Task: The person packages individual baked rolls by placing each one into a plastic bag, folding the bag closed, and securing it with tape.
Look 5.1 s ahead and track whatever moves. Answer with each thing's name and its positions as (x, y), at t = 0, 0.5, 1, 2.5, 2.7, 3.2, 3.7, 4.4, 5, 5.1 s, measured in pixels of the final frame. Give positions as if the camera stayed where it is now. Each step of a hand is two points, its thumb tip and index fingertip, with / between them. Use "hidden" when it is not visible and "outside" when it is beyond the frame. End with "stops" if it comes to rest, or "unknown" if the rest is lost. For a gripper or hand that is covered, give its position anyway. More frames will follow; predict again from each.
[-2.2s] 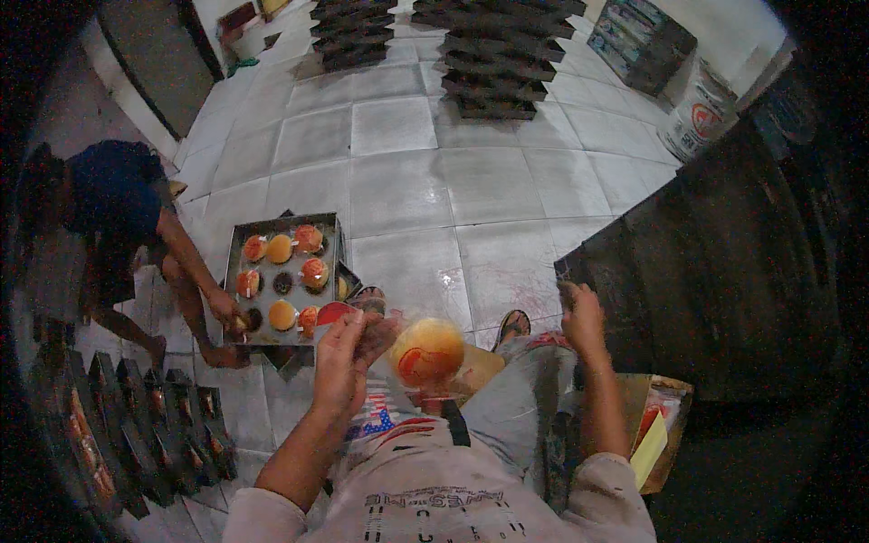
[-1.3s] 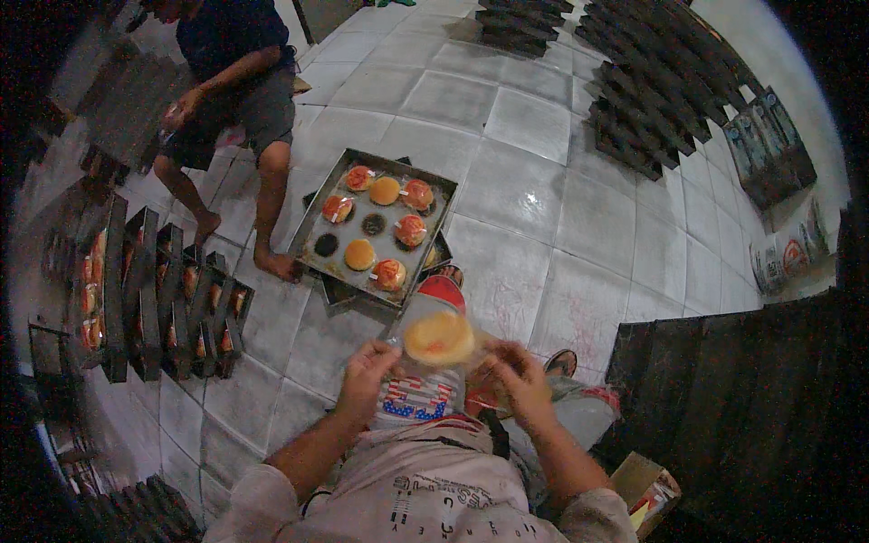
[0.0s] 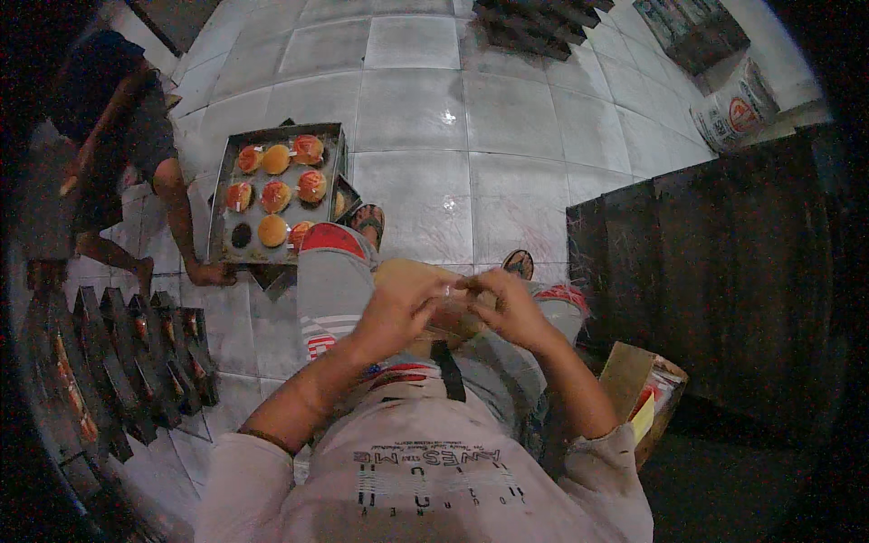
golden bread roll: (273, 231) (273, 231) (273, 231) (513, 225) (441, 258) (425, 277) (424, 273) (438, 331) (427, 333) (425, 338)
clear plastic bag with red logo: (451, 310) (306, 229) (280, 242) (423, 323) (423, 346) (407, 321) (425, 286) (456, 340) (437, 336) (434, 343)
left hand: (437, 306)/(440, 286) (288, 244)/(295, 250) (267, 249)/(272, 249) (409, 304)/(417, 286) (405, 294)/(425, 287) (382, 273)/(402, 249) (369, 252)/(389, 246) (437, 316)/(440, 295) (421, 306)/(421, 302) (420, 316)/(420, 302)
right hand: (467, 307)/(469, 283) (376, 211)/(381, 192) (303, 293)/(296, 274) (546, 231)/(542, 192) (469, 304)/(472, 261) (482, 270)/(485, 260) (496, 242)/(497, 238) (436, 302)/(439, 284) (452, 291)/(453, 287) (427, 314)/(424, 306)

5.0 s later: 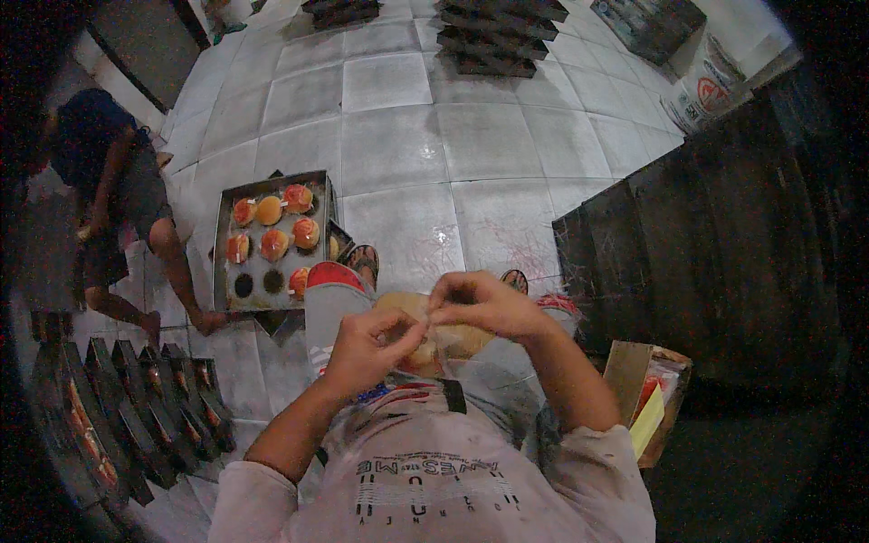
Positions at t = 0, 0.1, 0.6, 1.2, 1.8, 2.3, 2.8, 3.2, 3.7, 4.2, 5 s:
golden bread roll: (424, 353) (422, 357) (402, 326) (352, 346) (221, 280) (289, 297) (289, 297) (289, 297) hidden hidden hidden
clear plastic bag with red logo: (426, 349) (424, 355) (394, 330) (343, 347) (209, 282) (289, 297) (289, 297) (289, 297) hidden hidden hidden
yellow label sheet: (648, 421) (648, 421) (648, 421) (648, 421) (648, 421) (648, 421) (636, 424) (657, 440) (630, 398) (523, 299) (664, 364)
stack of red-printed plastic bags: (657, 384) (657, 384) (657, 384) (657, 384) (657, 384) (657, 384) (657, 384) (657, 384) (657, 384) (636, 391) (719, 468)
left hand: (414, 328)/(414, 324) (414, 337)/(413, 324) (339, 296)/(354, 297) (327, 371)/(324, 376) (289, 373)/(284, 362) (300, 335)/(302, 326) (487, 314)/(493, 304) (521, 408)/(547, 390) (599, 344)/(603, 325) (506, 295)/(501, 283) (658, 360)/(650, 351)
right hand: (440, 311)/(441, 308) (419, 333)/(416, 327) (485, 269)/(481, 253) (389, 332)/(402, 337) (279, 281)/(259, 241) (479, 281)/(482, 270) (635, 419)/(669, 414) (659, 441)/(673, 443) (628, 416)/(647, 394) (639, 400)/(662, 403) (713, 487)/(721, 489)

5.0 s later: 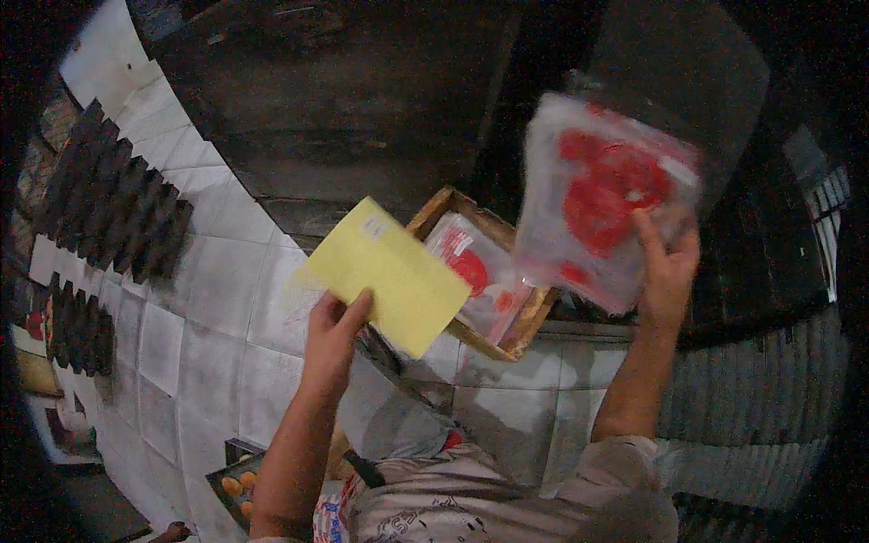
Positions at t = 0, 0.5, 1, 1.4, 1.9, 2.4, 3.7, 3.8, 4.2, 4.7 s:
yellow label sheet: (384, 277) (431, 266) (470, 258) stops
stack of red-printed plastic bags: (604, 204) (428, 265) (260, 459) (257, 503) (307, 488) (336, 443) hidden hidden hidden (346, 450)
golden bread roll: hidden hidden hidden hidden (270, 474) (270, 474) (270, 474) (270, 474) (281, 480) (261, 442)
clear plastic bag with red logo: hidden hidden hidden hidden hidden hidden (277, 498) (289, 500) (300, 500) (267, 481)
left hand: (367, 294)/(366, 288) (272, 379)/(335, 311) (256, 497)/(232, 473) (201, 524)/(197, 486) (271, 506)/(258, 494) (303, 457)/(287, 447) (279, 511)/(276, 508) (293, 514)/(290, 511) (302, 515)/(302, 512) (265, 498)/(268, 498)
right hand: (634, 217)/(651, 194) (481, 260)/(491, 213) (259, 425)/(213, 381) (268, 485)/(265, 469) (300, 466)/(297, 445) (346, 430)/(329, 415) (273, 463)/(274, 457) (280, 471)/(278, 464) (290, 479)/(277, 470) (259, 440)/(258, 422)

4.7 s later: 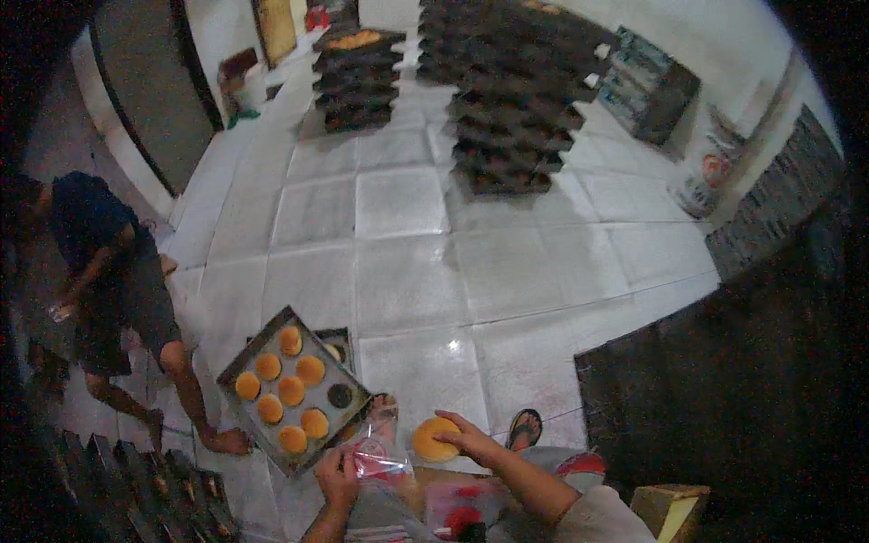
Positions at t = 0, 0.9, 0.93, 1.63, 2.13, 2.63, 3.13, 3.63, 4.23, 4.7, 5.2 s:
golden bread roll: (436, 438) (465, 491) (466, 493) (443, 482) (438, 516) (428, 505) (455, 483) (359, 432) (368, 408) (339, 391) (339, 391)
clear plastic bag with red logo: (379, 451) (448, 469) (450, 469) (440, 444) (435, 490) (428, 482) (450, 475) (359, 425) (369, 405) (339, 391) (339, 391)
left hand: (353, 455)/(352, 453) (438, 524)/(454, 503) (436, 525)/(453, 504) (428, 540)/(441, 522) outside/(464, 534) outside/(472, 540) (415, 511)/(431, 506) (330, 537)/(333, 536) (378, 512)/(385, 509) (451, 496)/(448, 492) (466, 519)/(460, 508)
right hand: (435, 435)/(438, 411) (520, 528)/(514, 524) (523, 528)/(518, 523) (522, 508)/(520, 501) (484, 532)/(483, 522) (474, 542)/(465, 524) (589, 448)/(587, 435) (418, 497)/(423, 491) (365, 503)/(354, 463) (560, 435)/(541, 407) (498, 511)/(496, 490)

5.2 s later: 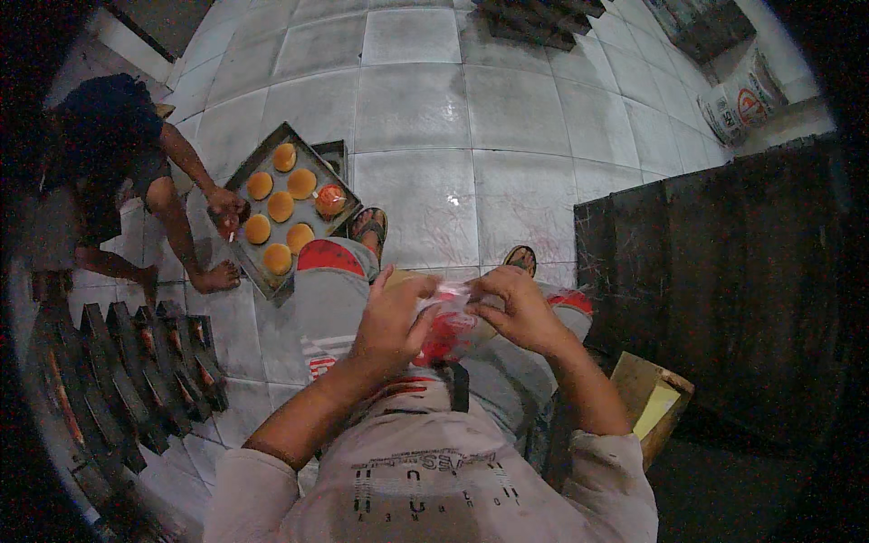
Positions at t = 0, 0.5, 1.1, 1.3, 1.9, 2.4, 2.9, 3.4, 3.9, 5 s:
golden bread roll: (277, 258) (277, 258) (277, 258) (277, 258) (311, 191) (527, 230) (450, 286) (427, 326) (450, 313) (429, 295)
clear plastic bag with red logo: (443, 323) (332, 224) (303, 265) (304, 268) (295, 197) (365, 288) (440, 353) (426, 342) (446, 317) (430, 299)
left hand: (435, 311)/(430, 297) (319, 219)/(320, 226) (305, 250)/(303, 253) (306, 253)/(301, 253) (267, 194)/(276, 192) (345, 271)/(360, 259) (404, 292)/(437, 275) (396, 294)/(410, 262) (373, 249)/(388, 239) (381, 281)/(395, 262)
right hand: (472, 307)/(472, 282) (470, 201)/(472, 199) (475, 266)/(474, 262) (467, 258)/(467, 256) (351, 185)/(352, 162) (562, 231)/(534, 203) (496, 302)/(494, 275) (499, 301)/(493, 291) (491, 244)/(476, 237) (496, 258)/(498, 255)

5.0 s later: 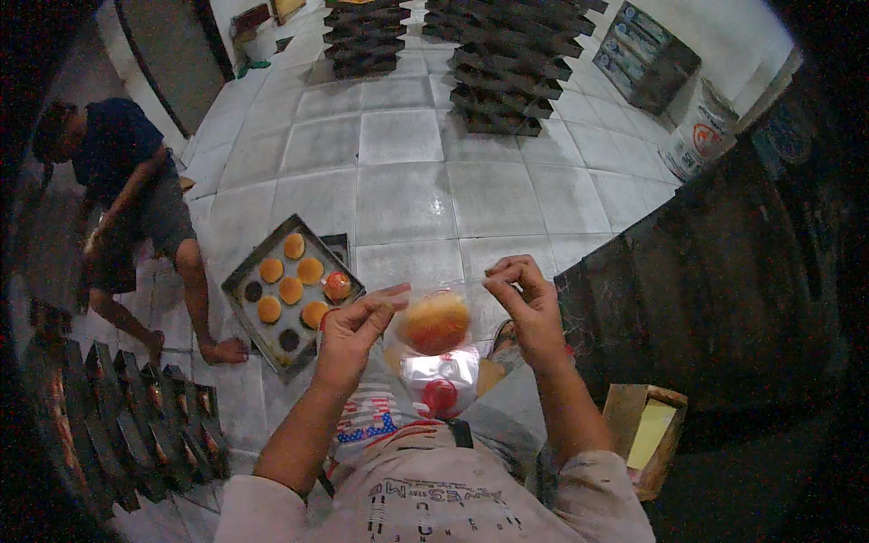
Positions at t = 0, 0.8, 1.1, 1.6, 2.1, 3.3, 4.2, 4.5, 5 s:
golden bread roll: (434, 320) (426, 375) (424, 373) (422, 370) (378, 320) (283, 341) stops
clear plastic bag with red logo: (436, 320) (428, 369) (429, 376) (421, 373) (379, 323) (283, 341) stops
clear plastic bag with red logo: hidden hidden hidden hidden hidden (453, 370) (307, 327) (321, 348) (314, 329)
left hand: (399, 311)/(409, 300) (441, 352)/(440, 352) (450, 357)/(444, 350) (405, 314)/(416, 320) (311, 316)/(324, 315) (428, 372)/(427, 365) (296, 318)/(301, 322) (307, 339)/(308, 349) (304, 327)/(302, 331)
right hand: (481, 293)/(483, 292) (467, 321)/(460, 313) (452, 351)/(444, 329) (556, 317)/(558, 316) (415, 280)/(414, 283) (452, 327)/(450, 300) (451, 313)/(454, 315) stops

